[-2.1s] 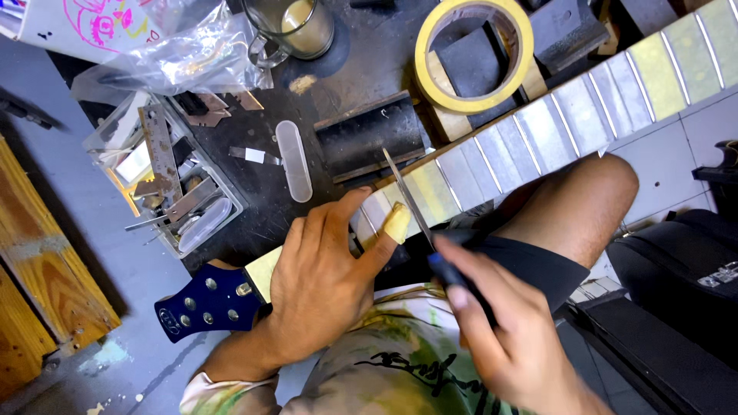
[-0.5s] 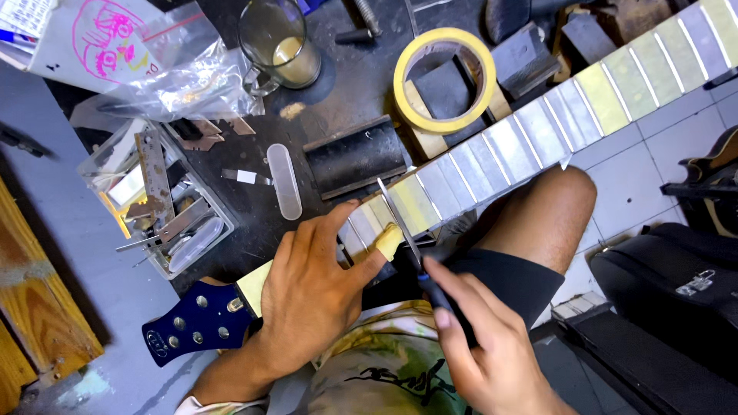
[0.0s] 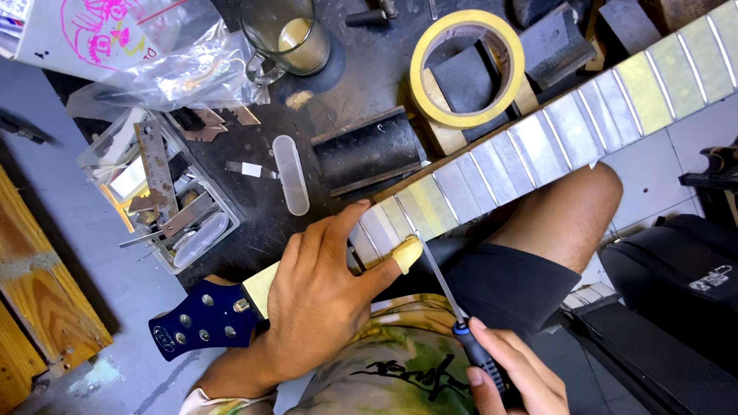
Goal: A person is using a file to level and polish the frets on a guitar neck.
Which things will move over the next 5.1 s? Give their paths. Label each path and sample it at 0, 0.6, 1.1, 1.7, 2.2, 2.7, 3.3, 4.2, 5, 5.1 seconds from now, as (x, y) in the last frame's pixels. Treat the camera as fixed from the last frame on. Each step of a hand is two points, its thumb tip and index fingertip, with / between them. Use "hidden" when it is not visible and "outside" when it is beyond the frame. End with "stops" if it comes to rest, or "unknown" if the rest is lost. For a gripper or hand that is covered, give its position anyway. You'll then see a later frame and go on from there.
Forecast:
metal file with black and blue handle: (454, 309) (449, 297) (436, 272) (428, 258) (428, 258) (422, 249) (457, 300) (481, 266) (444, 291) (429, 260)
left hand: (385, 267)/(404, 246) (368, 257)/(406, 237) (370, 259)/(408, 237) (366, 258)/(405, 232) (378, 264)/(406, 242) (371, 265)/(401, 240) (393, 264)/(401, 241) (416, 269)/(382, 219) (387, 263)/(397, 258) (385, 265)/(394, 264)
right hand: (474, 362)/(471, 321) (474, 338)/(453, 306) (459, 316)/(448, 278) (453, 317)/(447, 269) (460, 311)/(446, 267) (450, 306)/(441, 254) (479, 348)/(462, 301) (495, 328)/(505, 274) (466, 347)/(457, 302) (458, 329)/(447, 281)

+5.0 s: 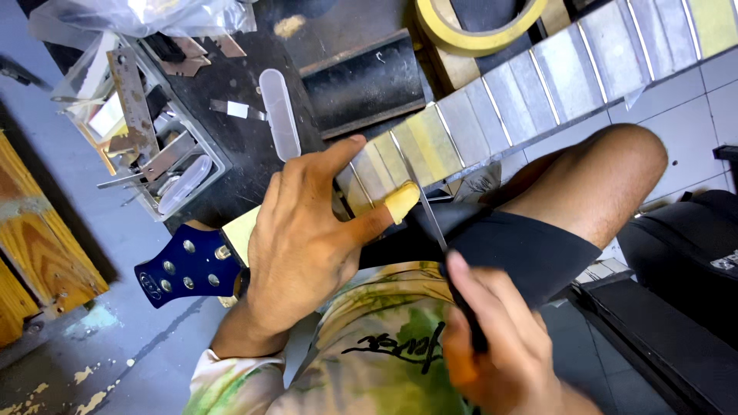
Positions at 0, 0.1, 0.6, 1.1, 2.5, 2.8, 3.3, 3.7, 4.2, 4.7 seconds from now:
metal file with black and blue handle: (442, 242) (426, 208) (424, 195) (442, 236) (441, 205) (454, 253) (422, 196) (420, 184) (435, 206) (455, 246)
left hand: (379, 209)/(389, 202) (377, 211)/(386, 208) (359, 204)/(391, 184) (376, 199)/(400, 174) (363, 208)/(388, 202) (360, 202)/(388, 196) (357, 191)/(377, 177) (359, 189)/(379, 174) stops
right hand: (462, 302)/(455, 254) (454, 284)/(445, 230) (452, 280)/(443, 215) (461, 306)/(447, 250) (465, 274)/(468, 211) (479, 294)/(476, 245) (452, 270)/(445, 214) (446, 262)/(440, 201) (461, 284)/(454, 221) (474, 303)/(464, 254)

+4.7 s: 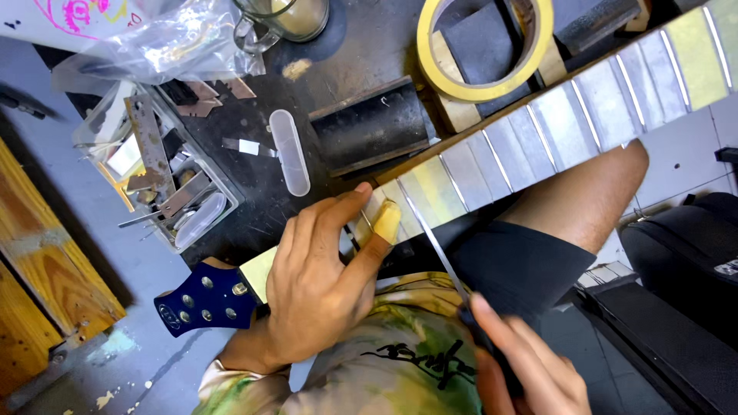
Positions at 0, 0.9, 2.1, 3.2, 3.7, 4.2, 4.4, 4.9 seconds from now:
metal file with black and blue handle: (459, 288) (432, 249) (456, 302) (445, 279) (430, 236) (430, 240) (456, 297) (438, 262)
left hand: (370, 239)/(383, 230) (391, 254)/(382, 225) (389, 249)/(396, 247) (387, 245)/(404, 242) (391, 248)/(397, 245) (386, 245)/(403, 240) (378, 243)/(406, 229) (380, 240)/(407, 224)
right hand: (478, 344)/(467, 297) (454, 313)/(451, 265) (472, 360)/(466, 313) (462, 332)/(456, 288) (450, 299)/(451, 248) (453, 310)/(453, 252) (474, 349)/(460, 302) (463, 310)/(451, 264)

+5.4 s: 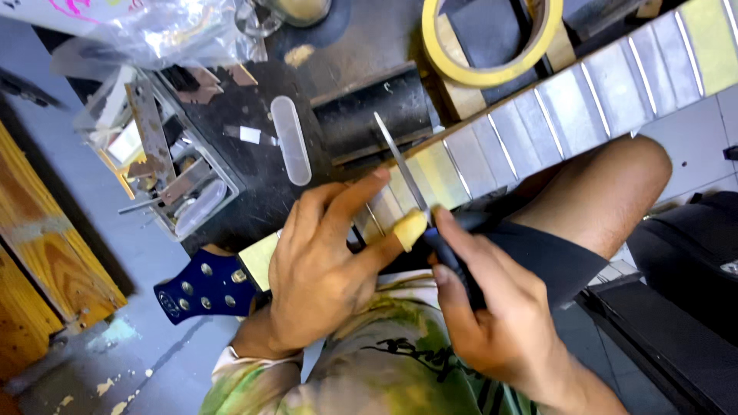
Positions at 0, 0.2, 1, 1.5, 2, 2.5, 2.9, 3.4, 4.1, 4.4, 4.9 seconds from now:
metal file with black and blue handle: (424, 212) (463, 289) (553, 272) (506, 289) (476, 293) (462, 286) (447, 252) (457, 278) (431, 226) (423, 204) (427, 217)
left hand: (395, 236)/(408, 231) (388, 231)/(406, 222) (429, 232)/(396, 194) (408, 299)/(392, 283) (368, 236)/(388, 241) (371, 228)/(407, 226) (370, 234)/(414, 219) (376, 232)/(407, 218) (363, 244)/(400, 216) (362, 238)/(399, 216) (368, 236)/(403, 217)
right hand: (451, 283)/(448, 228) (478, 324)/(470, 274) (541, 324)/(571, 283) (507, 343)/(522, 296) (488, 348)/(500, 303) (473, 338)/(476, 311) (454, 326)/(460, 283) (466, 334)/(468, 294) (457, 312)/(446, 261) (448, 298)/(438, 242) (452, 301)/(447, 249)

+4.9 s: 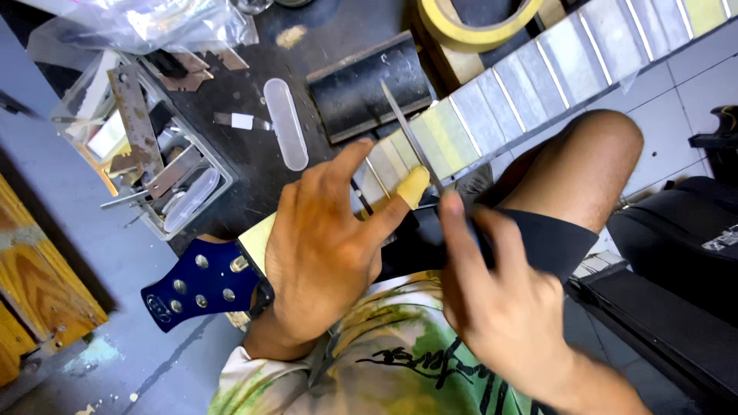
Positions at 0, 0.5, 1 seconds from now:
metal file with black and blue handle: (434, 180) (464, 231) (454, 219)
right hand: (466, 267)/(459, 209) (477, 290)/(482, 243) (496, 275)/(463, 232)

